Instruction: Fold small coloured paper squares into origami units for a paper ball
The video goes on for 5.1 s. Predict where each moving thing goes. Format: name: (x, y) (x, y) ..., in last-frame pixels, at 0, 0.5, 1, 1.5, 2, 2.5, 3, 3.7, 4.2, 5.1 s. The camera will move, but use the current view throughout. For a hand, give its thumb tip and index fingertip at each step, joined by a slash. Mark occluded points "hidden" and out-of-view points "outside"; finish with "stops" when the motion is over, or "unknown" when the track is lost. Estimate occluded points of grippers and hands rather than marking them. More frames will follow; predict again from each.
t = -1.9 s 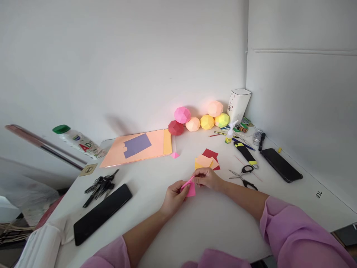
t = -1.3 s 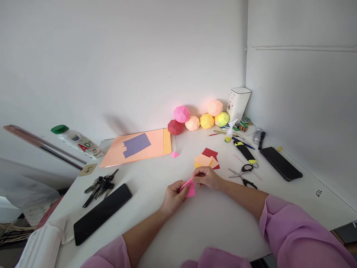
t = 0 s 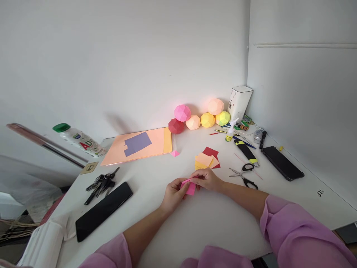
pink paper square: (190, 187) (191, 186) (191, 187) (190, 188) (191, 187) (190, 190) (189, 186) (188, 183) (191, 181) (189, 178)
left hand: (190, 182)/(191, 183) (189, 182)/(190, 184) (186, 181)/(191, 185) (188, 181)/(186, 187) (187, 181)/(185, 187) (189, 184)/(188, 188) (185, 179)/(185, 184) (182, 176)/(187, 178) (186, 181)/(187, 176) (189, 181)/(189, 183)
right hand: (192, 180)/(190, 182) (191, 180)/(190, 182) (191, 180)/(190, 182) (191, 181)/(190, 183) (192, 180)/(194, 183) (194, 183)/(196, 183) (191, 180)/(193, 181) (192, 175)/(192, 176) (192, 176)/(190, 174) (192, 176)/(197, 177)

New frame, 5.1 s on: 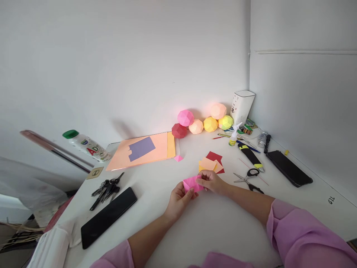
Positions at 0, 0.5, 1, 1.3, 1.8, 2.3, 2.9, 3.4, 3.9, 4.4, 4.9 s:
left hand: (193, 187)/(193, 189) (194, 188)/(195, 191) (190, 185)/(185, 185) (193, 189)/(193, 182) (192, 189)/(193, 180) (194, 187)/(198, 187) (194, 188)/(197, 191) (195, 189)/(196, 194) (195, 189)/(197, 194) (196, 189)/(197, 195) (194, 188)/(197, 191)
right hand: (196, 182)/(201, 183) (196, 179)/(201, 183) (194, 193)/(199, 190) (195, 188)/(199, 187) (195, 187)/(201, 186) (196, 185)/(196, 180) (196, 185)/(197, 183) (197, 183)/(198, 183) (197, 182)/(199, 183) (198, 184)/(196, 184) (196, 189)/(194, 188)

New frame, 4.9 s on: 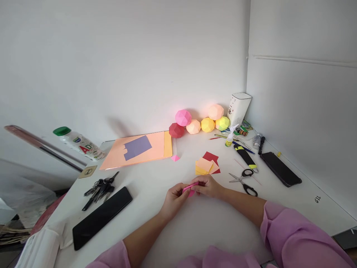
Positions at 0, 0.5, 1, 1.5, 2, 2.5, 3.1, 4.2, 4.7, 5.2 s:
left hand: (190, 188)/(193, 191) (189, 188)/(189, 185) (189, 187)/(188, 186) (190, 186)/(188, 189) (186, 185)/(184, 190) (186, 184)/(184, 190) (190, 188)/(190, 191) (190, 189)/(187, 193) (185, 185)/(182, 190) (182, 183)/(182, 189)
right hand: (192, 189)/(190, 188) (191, 186)/(189, 186) (192, 186)/(188, 187) (191, 186)/(190, 188) (191, 186)/(189, 188) (191, 184)/(192, 188) (191, 188)/(192, 189) (195, 188)/(195, 189) (197, 173)/(200, 177) (194, 177)/(197, 180)

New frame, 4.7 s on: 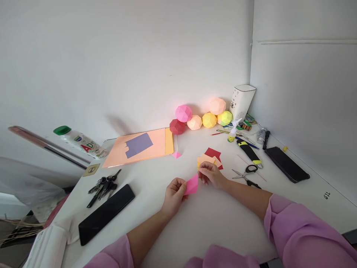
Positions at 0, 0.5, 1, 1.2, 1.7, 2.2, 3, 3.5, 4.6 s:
left hand: (187, 182)/(185, 187) (184, 180)/(184, 186) (187, 181)/(188, 187) (191, 184)/(189, 185) (191, 186)/(193, 179) (193, 189)/(194, 178) (192, 186)/(197, 179) (191, 186)/(196, 180) (192, 186)/(196, 188)
right hand: (200, 170)/(202, 173) (196, 174)/(199, 177) (195, 177)/(194, 177) (194, 180)/(192, 178) (193, 187)/(196, 187) (193, 184)/(198, 185) (194, 184)/(197, 183) (194, 182)/(194, 180) (195, 180)/(195, 182)

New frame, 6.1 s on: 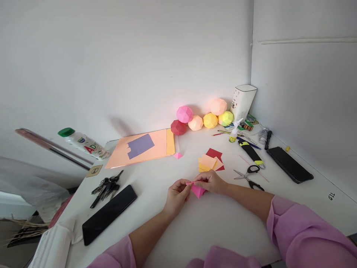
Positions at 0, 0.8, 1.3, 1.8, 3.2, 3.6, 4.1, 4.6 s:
left hand: (192, 183)/(191, 185) (187, 181)/(187, 184) (187, 182)/(186, 188) (195, 185)/(192, 189) (188, 180)/(187, 180) (189, 182)/(186, 179) (189, 183)/(187, 179) (192, 185)/(192, 181)
right hand: (194, 184)/(193, 185) (195, 182)/(194, 185) (195, 183)/(195, 185) (196, 186)/(196, 187) (196, 180)/(198, 180) (196, 179)/(198, 179) (195, 183)/(193, 182) (195, 183)/(192, 182)

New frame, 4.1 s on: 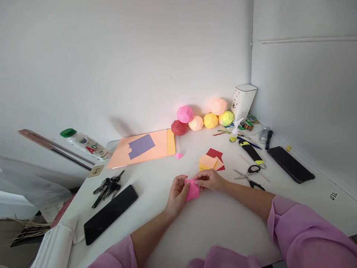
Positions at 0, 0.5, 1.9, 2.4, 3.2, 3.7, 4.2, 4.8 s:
left hand: (189, 183)/(187, 179) (193, 185)/(193, 181) (192, 184)/(190, 180) (193, 184)/(194, 184) (192, 184)/(194, 185) (192, 185)/(193, 187) (189, 182)/(190, 190) (194, 184)/(189, 193)
right hand: (196, 183)/(193, 182) (196, 183)/(193, 182) (195, 185)/(191, 183) (195, 185)/(193, 184) (194, 184)/(193, 186) (195, 185)/(194, 187) (197, 184)/(200, 187) (197, 185)/(199, 187)

